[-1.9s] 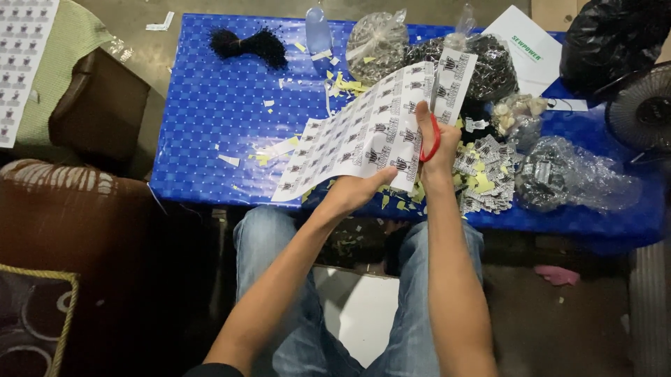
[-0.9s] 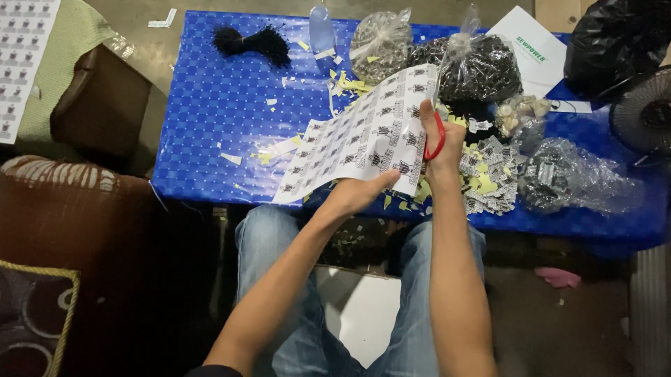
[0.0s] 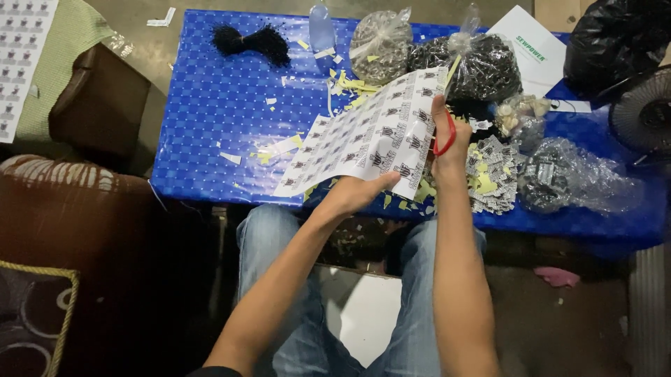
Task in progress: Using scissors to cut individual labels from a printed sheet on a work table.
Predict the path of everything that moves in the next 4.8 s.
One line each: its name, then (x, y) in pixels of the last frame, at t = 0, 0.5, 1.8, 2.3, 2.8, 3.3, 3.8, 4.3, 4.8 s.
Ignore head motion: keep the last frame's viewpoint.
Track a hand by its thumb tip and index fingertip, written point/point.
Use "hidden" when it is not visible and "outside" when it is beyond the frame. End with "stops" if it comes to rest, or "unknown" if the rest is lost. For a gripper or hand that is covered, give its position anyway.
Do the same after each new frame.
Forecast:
printed label sheet: (369, 136) (365, 133) (357, 106) (325, 87) (376, 103) (318, 81) (348, 87) stops
red-handled scissors: (447, 120) (448, 123) (506, 120) (486, 122) (444, 108) (392, 144) (389, 139) stops
label strip with yellow backing: (453, 73) (452, 73) (470, 94) (383, 181) stops
left hand: (397, 178)/(373, 182) (390, 167)/(373, 177) (343, 174)/(340, 160) (366, 139)/(353, 134) (396, 112)/(374, 123) (360, 95)/(353, 116) (378, 81)/(360, 114) (371, 89)/(371, 111) (372, 91)/(370, 111)
right hand: (434, 91)/(435, 138) (435, 91)/(425, 126) (488, 108)/(500, 100) (469, 95)/(487, 102) (413, 111)/(427, 99) (374, 157)/(372, 148) (371, 143)/(371, 150) (373, 134)/(377, 153) (377, 133)/(374, 154)

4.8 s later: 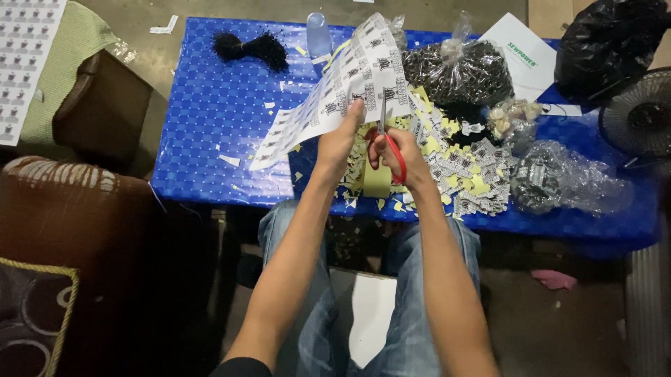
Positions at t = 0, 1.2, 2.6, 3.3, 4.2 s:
printed label sheet: (342, 89) (323, 69) (320, 71) (351, 78) (354, 76)
red-handled scissors: (385, 138) (391, 136) (398, 139) (405, 138) (406, 130)
left hand: (365, 94)/(364, 114) (380, 112)/(372, 131) (378, 126)/(385, 131) (393, 131)/(389, 140) (389, 120)/(385, 145)
right hand: (371, 134)/(368, 154) (375, 127)/(377, 152) (409, 113)/(379, 144) (403, 115)/(392, 149) (389, 119)/(392, 153)

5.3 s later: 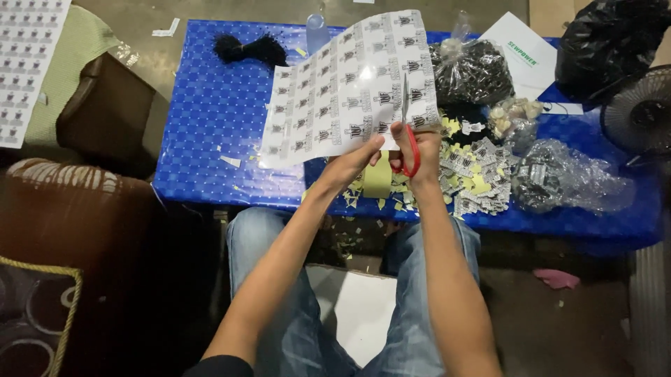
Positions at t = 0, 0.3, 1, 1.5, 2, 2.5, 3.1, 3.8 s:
printed label sheet: (349, 91) (345, 93) (343, 94) (352, 92) (355, 94) (358, 99) (359, 101) (361, 106)
red-handled scissors: (406, 130) (404, 130) (413, 129) (417, 127) (421, 124) (424, 121) (426, 121) (430, 122)
left hand: (383, 135)/(377, 165) (385, 134)/(377, 163) (392, 138)/(374, 170) (395, 145)/(382, 175) (391, 155)/(379, 182) (392, 157)/(381, 184) (393, 160)/(379, 185) (396, 162)/(379, 184)
right hand: (395, 118)/(399, 147) (392, 119)/(398, 144) (401, 122)/(400, 135) (408, 120)/(400, 122) (410, 115)/(405, 144) (411, 108)/(407, 143) (413, 106)/(413, 149) (416, 105)/(420, 146)

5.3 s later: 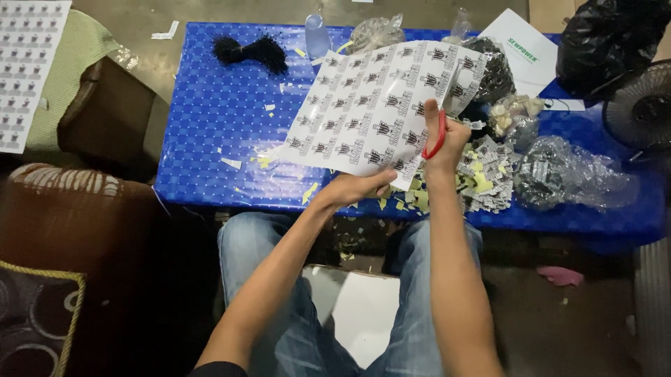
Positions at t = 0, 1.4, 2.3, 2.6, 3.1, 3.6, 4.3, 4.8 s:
printed label sheet: (369, 111) (373, 118) (376, 119) (376, 118) (393, 123) (338, 73) (365, 80) (362, 84)
red-handled scissors: (440, 118) (450, 117) (453, 117) (455, 117) (471, 113) (398, 151) (388, 140) (385, 139)
label strip with yellow backing: (464, 84) (476, 93) (477, 92) (471, 93) (456, 95) (436, 98) stops
left hand: (405, 172)/(390, 193) (398, 177)/(376, 197) (405, 176)/(386, 201) (414, 185)/(384, 198) (382, 155)/(368, 144) (354, 82)/(357, 97) (386, 92)/(378, 96) (368, 96)/(364, 105)
right hand: (425, 96)/(426, 143) (443, 94)/(439, 139) (442, 94)/(440, 137) (440, 95)/(439, 136) (451, 100)/(453, 121) (375, 155)/(375, 142) (364, 140)/(373, 158) (362, 138)/(377, 159)

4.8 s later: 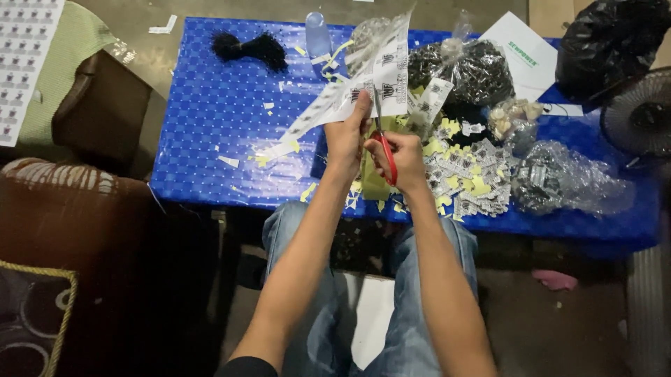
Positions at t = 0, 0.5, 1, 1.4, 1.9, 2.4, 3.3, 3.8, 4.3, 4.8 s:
printed label sheet: (362, 84) (337, 64) (338, 62) (338, 65) (345, 67) (353, 72) (359, 81) (359, 83) (363, 90) (361, 93)
red-handled scissors: (384, 140) (389, 140) (390, 143) (390, 141) (393, 137) (403, 134) (408, 133) (409, 129) stops
left hand: (368, 97)/(363, 105) (370, 95)/(368, 107) (376, 104)/(375, 118) (381, 111)/(377, 122) (382, 124)/(380, 133) (386, 127)/(379, 152) (405, 126)/(393, 160) (397, 131)/(385, 163) (402, 134)/(389, 165) (397, 143)/(383, 174)
right hand: (361, 139)/(376, 161) (371, 133)/(380, 161) (372, 132)/(379, 164) (370, 131)/(376, 167) (369, 126)/(378, 162) (383, 118)/(388, 159) (394, 116)/(403, 156) stops

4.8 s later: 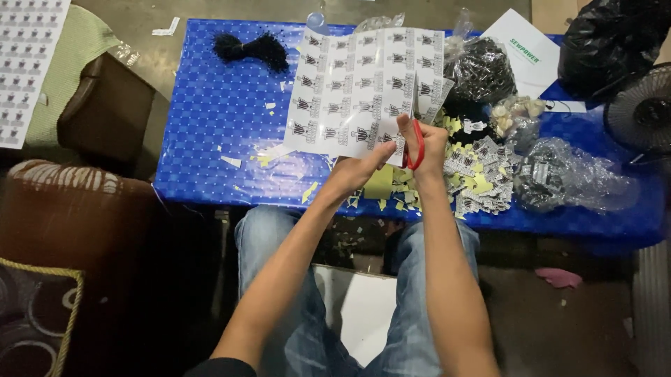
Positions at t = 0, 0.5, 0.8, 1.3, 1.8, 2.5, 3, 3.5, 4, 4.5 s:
printed label sheet: (362, 92) (367, 95) (370, 100) (374, 100) (370, 91) (372, 99) (374, 106) (374, 111) (343, 109) (253, 121)
red-handled scissors: (415, 127) (418, 125) (423, 123) (426, 122) (428, 122) (432, 119) (442, 118) (445, 117) (446, 119) (432, 144)
label strip with yellow backing: (430, 79) (436, 79) (442, 83) (455, 77) (454, 84) (457, 85) (466, 90) (466, 98) (401, 172) (398, 177)
left hand: (398, 141)/(384, 173) (397, 150)/(383, 179) (404, 147)/(394, 166) (398, 157)/(381, 164) (403, 162)/(380, 167) (406, 154)/(380, 177) (401, 159)/(372, 179) (396, 168)/(366, 191) (352, 177)/(334, 165) (275, 142)/(248, 125)
right hand: (398, 112)/(406, 150) (400, 107)/(410, 148) (409, 106)/(411, 148) (401, 103)/(410, 142) (412, 104)/(415, 146) (418, 104)/(418, 147) (435, 98)/(427, 139) (441, 95)/(428, 132) (449, 90)/(434, 121) (407, 141)/(432, 137)

